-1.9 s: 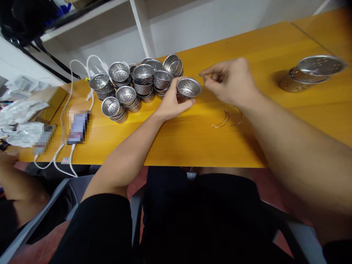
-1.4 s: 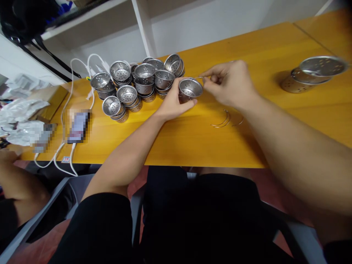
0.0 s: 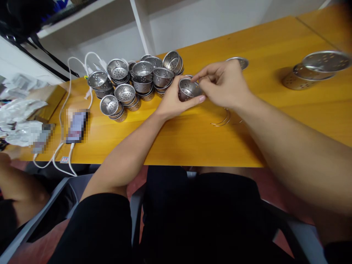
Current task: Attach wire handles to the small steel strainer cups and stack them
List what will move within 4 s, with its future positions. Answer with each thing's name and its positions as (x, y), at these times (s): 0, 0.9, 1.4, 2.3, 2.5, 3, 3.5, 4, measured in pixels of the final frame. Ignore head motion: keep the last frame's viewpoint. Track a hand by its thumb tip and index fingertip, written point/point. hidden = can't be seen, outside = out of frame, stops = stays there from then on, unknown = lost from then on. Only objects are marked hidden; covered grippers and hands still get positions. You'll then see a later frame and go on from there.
perforated steel strainer cup: (189, 89) (187, 90) (186, 89) (187, 87) (186, 87) (185, 87) (185, 86) (202, 55)
right hand: (191, 85)/(190, 87) (194, 92)/(198, 89) (191, 93)/(195, 90) (196, 86)/(193, 83) (194, 89)/(194, 90) (192, 93)/(185, 97) (188, 101)/(191, 92) (202, 66)/(208, 63)

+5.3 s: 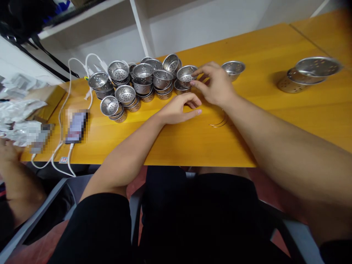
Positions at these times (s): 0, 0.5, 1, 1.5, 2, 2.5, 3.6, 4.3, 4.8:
perforated steel strainer cup: (233, 70) (233, 70) (228, 70) (199, 72) (192, 95) (193, 96) (188, 94) (183, 92) (184, 92)
left hand: (200, 113)/(199, 107) (200, 112)/(198, 107) (198, 110)/(197, 106) (198, 100)/(193, 79) (201, 106)/(195, 82) (202, 108)/(195, 85) (200, 104)/(191, 83) (194, 101)/(186, 83) (193, 101)/(187, 82)
right hand: (187, 82)/(187, 78) (189, 82)/(191, 73) (223, 77)/(223, 76) (211, 78)/(204, 84) (219, 80)/(211, 81) (222, 119)/(225, 125) (226, 118)/(228, 116) (224, 117)/(226, 117) (221, 113)/(223, 117)

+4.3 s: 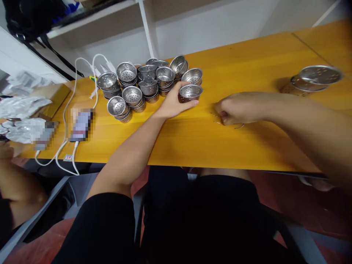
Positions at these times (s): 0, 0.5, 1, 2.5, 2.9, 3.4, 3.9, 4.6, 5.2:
curved wire handle: (243, 123) (243, 123) hidden (212, 77) (214, 77) (205, 81) (204, 81) stops
left hand: (198, 103)/(191, 85) (197, 103)/(191, 85) (198, 104)/(191, 85) (203, 103)/(192, 83) (201, 99)/(193, 78) (202, 104)/(194, 81) (201, 104)/(193, 83) stops

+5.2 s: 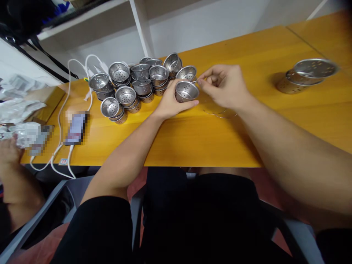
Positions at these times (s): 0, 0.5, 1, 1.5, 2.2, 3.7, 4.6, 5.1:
curved wire handle: (197, 81) (198, 81) (197, 82) (197, 81) (198, 80) (197, 82) (193, 90) (191, 92)
left hand: (196, 104)/(188, 83) (196, 102)/(190, 81) (199, 104)/(189, 84) (199, 102)/(192, 79) (199, 103)/(192, 81) (199, 104)/(188, 82) (202, 105)/(193, 85) (203, 105)/(194, 89)
right hand: (191, 82)/(197, 85) (190, 83)/(196, 85) (190, 84)/(197, 85) (190, 83)/(198, 86) (190, 81)/(199, 85) (188, 86)/(198, 85) (185, 89)/(193, 87) (187, 89)/(193, 86)

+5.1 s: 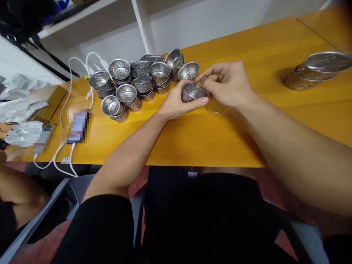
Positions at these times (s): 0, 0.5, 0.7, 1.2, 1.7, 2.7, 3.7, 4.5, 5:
perforated steel strainer cup: (193, 93) (194, 94) (190, 91) (189, 90) (189, 89) (187, 88) (178, 81) stops
perforated steel strainer cup: (325, 64) (325, 64) (325, 64) (325, 64) (325, 64) (325, 64) (325, 64) (277, 67) (260, 68)
perforated steel strainer cup: (302, 78) (302, 78) (302, 78) (302, 78) (302, 78) (302, 78) (302, 78) (302, 78) (250, 82)
left hand: (205, 103)/(196, 86) (205, 105)/(197, 87) (202, 101)/(194, 85) (201, 100)/(194, 82) (200, 99)/(191, 78) (198, 97)/(189, 80) (186, 95)/(186, 93) (191, 100)/(191, 98) (192, 101)/(192, 99)
right hand: (189, 86)/(196, 83) (190, 86)/(195, 84) (191, 81)/(198, 86) (188, 93)/(200, 87) (192, 84)/(196, 81) (191, 97)/(192, 94) (188, 103)/(186, 95) (264, 40)/(311, 25) (235, 72)/(241, 53)

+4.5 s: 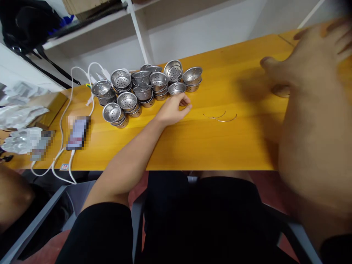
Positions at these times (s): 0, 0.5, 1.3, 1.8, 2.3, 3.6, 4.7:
perforated steel strainer cup: (265, 77) (251, 78) (222, 82) (220, 82) (222, 80) (190, 97) (191, 97)
perforated steel strainer cup: (281, 90) (243, 91) (215, 91) (213, 93) (214, 90) (212, 92) (212, 92)
left hand: (189, 107)/(189, 105) (190, 108)/(190, 105) (191, 109)/(190, 105) (191, 109)/(190, 105) (191, 109)/(190, 105) (194, 106)/(191, 87) (196, 107)/(191, 89)
right hand: (253, 54)/(293, 41) (229, 81)/(234, 64) (205, 98)/(218, 78) (203, 94)/(214, 78) (205, 92)/(217, 77) (208, 112)/(209, 104) (212, 126)/(219, 122)

